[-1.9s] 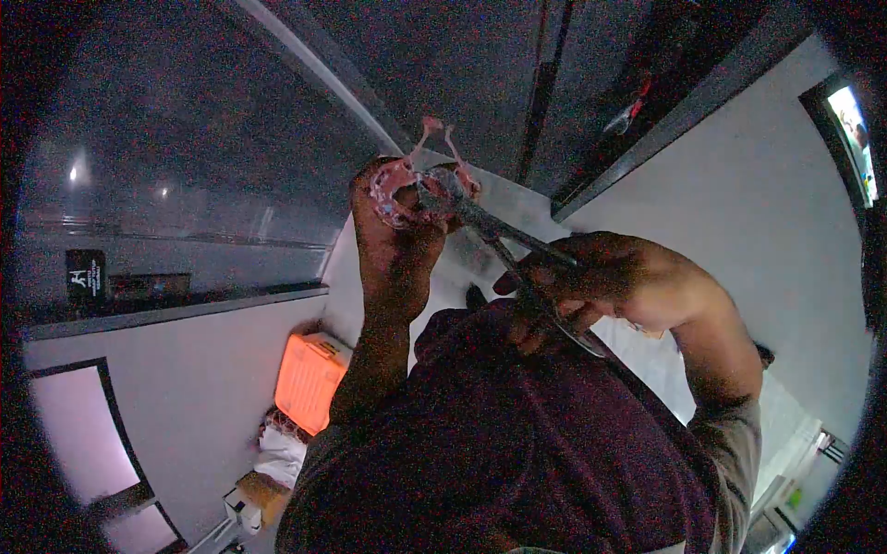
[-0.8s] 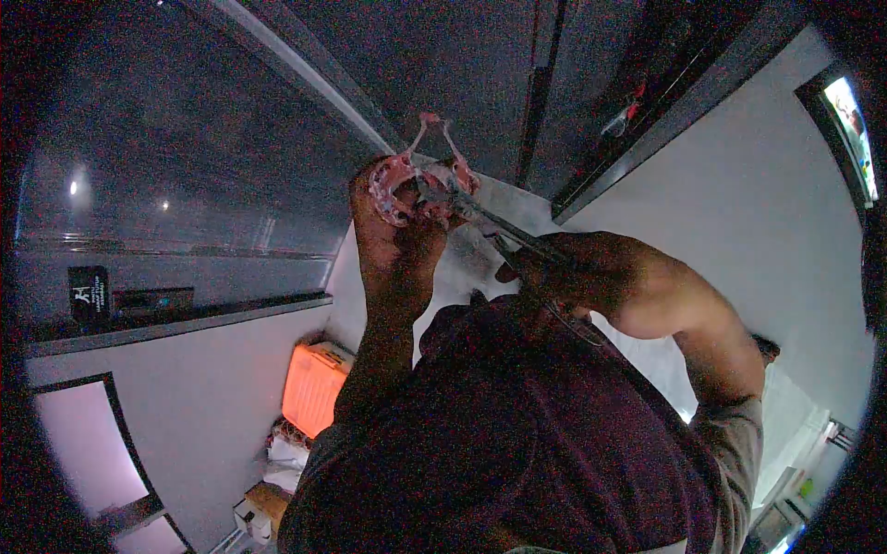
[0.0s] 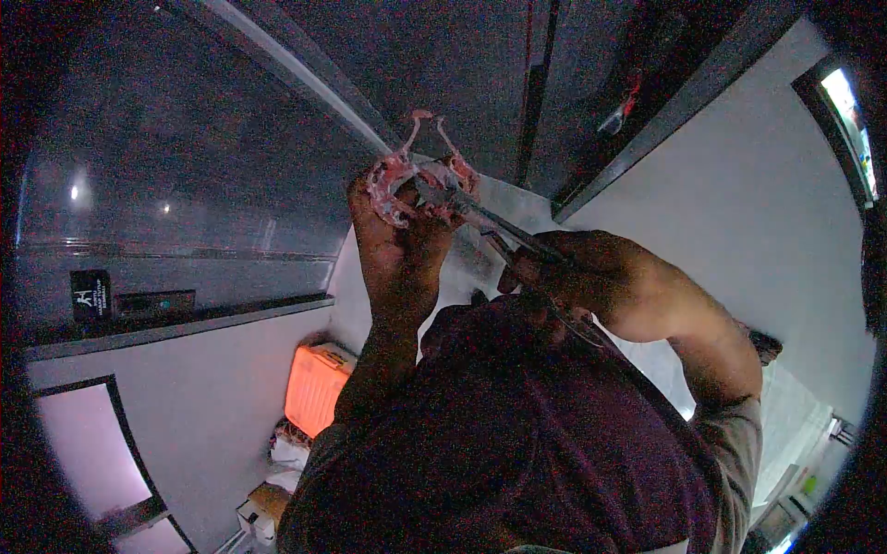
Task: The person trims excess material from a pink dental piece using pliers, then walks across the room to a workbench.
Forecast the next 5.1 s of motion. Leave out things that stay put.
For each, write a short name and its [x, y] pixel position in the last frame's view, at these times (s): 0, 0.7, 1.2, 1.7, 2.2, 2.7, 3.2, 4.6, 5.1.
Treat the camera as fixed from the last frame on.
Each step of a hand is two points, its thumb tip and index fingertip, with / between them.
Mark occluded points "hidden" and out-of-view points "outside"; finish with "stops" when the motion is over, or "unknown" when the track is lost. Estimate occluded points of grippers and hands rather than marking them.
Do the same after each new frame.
pink dental piece: [416, 181] [411, 195] [378, 235] [376, 240] [380, 241] [376, 233] [376, 238] [375, 233] [360, 226]
metal pliers: [496, 229] [488, 245] [463, 301] [462, 303] [471, 309] [464, 301] [465, 301] [461, 297] [442, 298]
left hand: [449, 204]/[397, 156] [379, 202]/[372, 169] [366, 223]/[353, 205] [366, 229]/[359, 210] [363, 229]/[361, 207] [364, 215]/[360, 197] [362, 236]/[354, 205] [364, 220]/[356, 206] [344, 209]/[340, 202]
right hand: [541, 310]/[518, 292] [529, 293]/[512, 304] [529, 367]/[499, 369] [536, 353]/[515, 381] [545, 382]/[513, 378] [546, 365]/[499, 361] [542, 342]/[506, 373] [534, 357]/[515, 377] [505, 349]/[486, 376]

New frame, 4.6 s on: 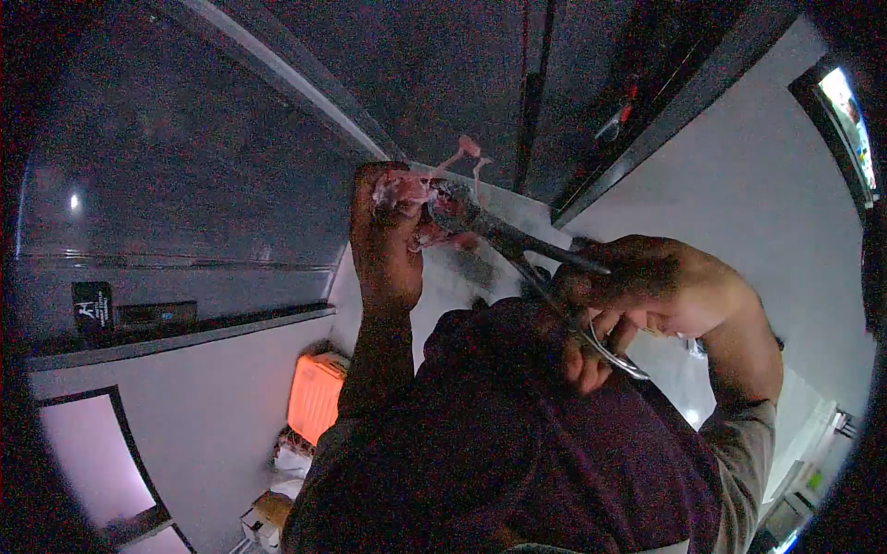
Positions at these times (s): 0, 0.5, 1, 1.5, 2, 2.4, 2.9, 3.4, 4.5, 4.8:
pink dental piece: [420, 198] [406, 192] [411, 198] [406, 197] [410, 203] [413, 204] [426, 189] [446, 184] [422, 15] outside
metal pliers: [513, 244] [494, 246] [507, 251] [503, 242] [509, 244] [508, 242] [573, 218] [696, 118] outside outside
dark glass door: [448, 75] [448, 75] [448, 75] [448, 75] [448, 75] [448, 75] [448, 75] [448, 75] outside outside
left hand: [411, 184]/[401, 174] [392, 174]/[385, 169] [406, 187]/[383, 170] [396, 182]/[383, 170] [404, 200]/[387, 178] [391, 189]/[391, 182] [423, 179]/[421, 167] [415, 190]/[421, 164] [382, 1]/outside outside
right hand: [585, 291]/[562, 324] [559, 284]/[534, 325] [574, 288]/[544, 333] [577, 273]/[557, 336] [581, 265]/[563, 326] [570, 273]/[556, 316] [598, 276]/[589, 255] [662, 152]/[665, 136] outside outside

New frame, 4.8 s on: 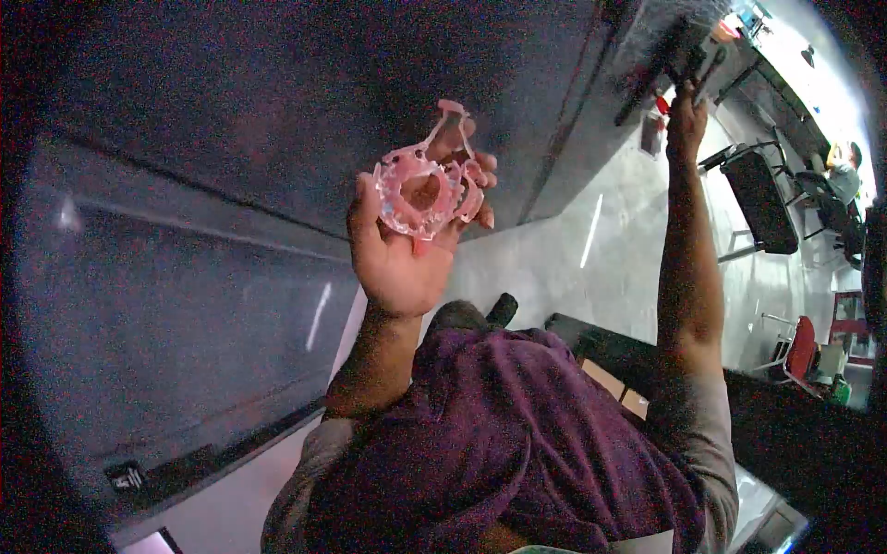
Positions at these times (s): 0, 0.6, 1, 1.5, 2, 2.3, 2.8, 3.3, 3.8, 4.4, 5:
pink dental piece: [428, 184] outside [718, 6] [820, 89] [810, 83] [805, 77] [777, 61] [775, 59] [763, 46] [759, 45] [776, 56]
metal pliers: [704, 72] outside [731, 61] [824, 151] [817, 112] [809, 103] [795, 95] [789, 86] [769, 69] [771, 93] [783, 98]
dark glass door: [353, 97] outside outside hidden hidden hidden hidden hidden hidden hidden hidden
left hand: [345, 175]/[443, 117] outside outside unknown
right hand: [691, 80]/[678, 82] [587, 3]/outside [651, 27]/[620, 17] [830, 162]/[818, 146] [824, 121]/[815, 113] [816, 108]/[809, 111] [802, 100]/[795, 103] [797, 91]/[789, 93] [776, 73]/[768, 76] [770, 91]/[765, 94] [780, 92]/[776, 94]

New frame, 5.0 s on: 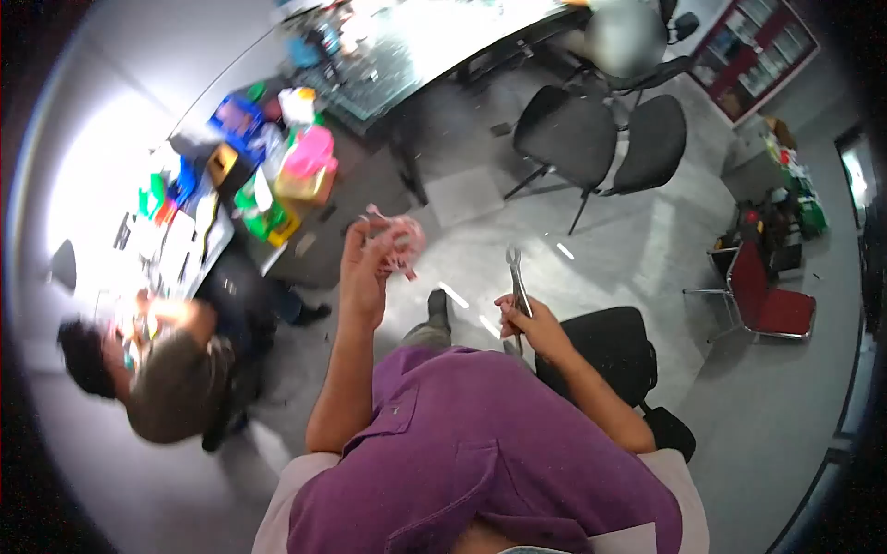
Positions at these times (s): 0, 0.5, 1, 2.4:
pink dental piece: [396, 242] [514, 61] outside outside
metal pliers: [520, 291] [540, 104] [540, 6] [453, 26]
left hand: [383, 231]/[386, 218] [508, 77]/[511, 76] [469, 41]/[472, 45] [452, 23]/[452, 26]
right hand: [506, 302]/[500, 307] [523, 104]/[519, 112] [530, 9]/[530, 13] outside/[455, 12]

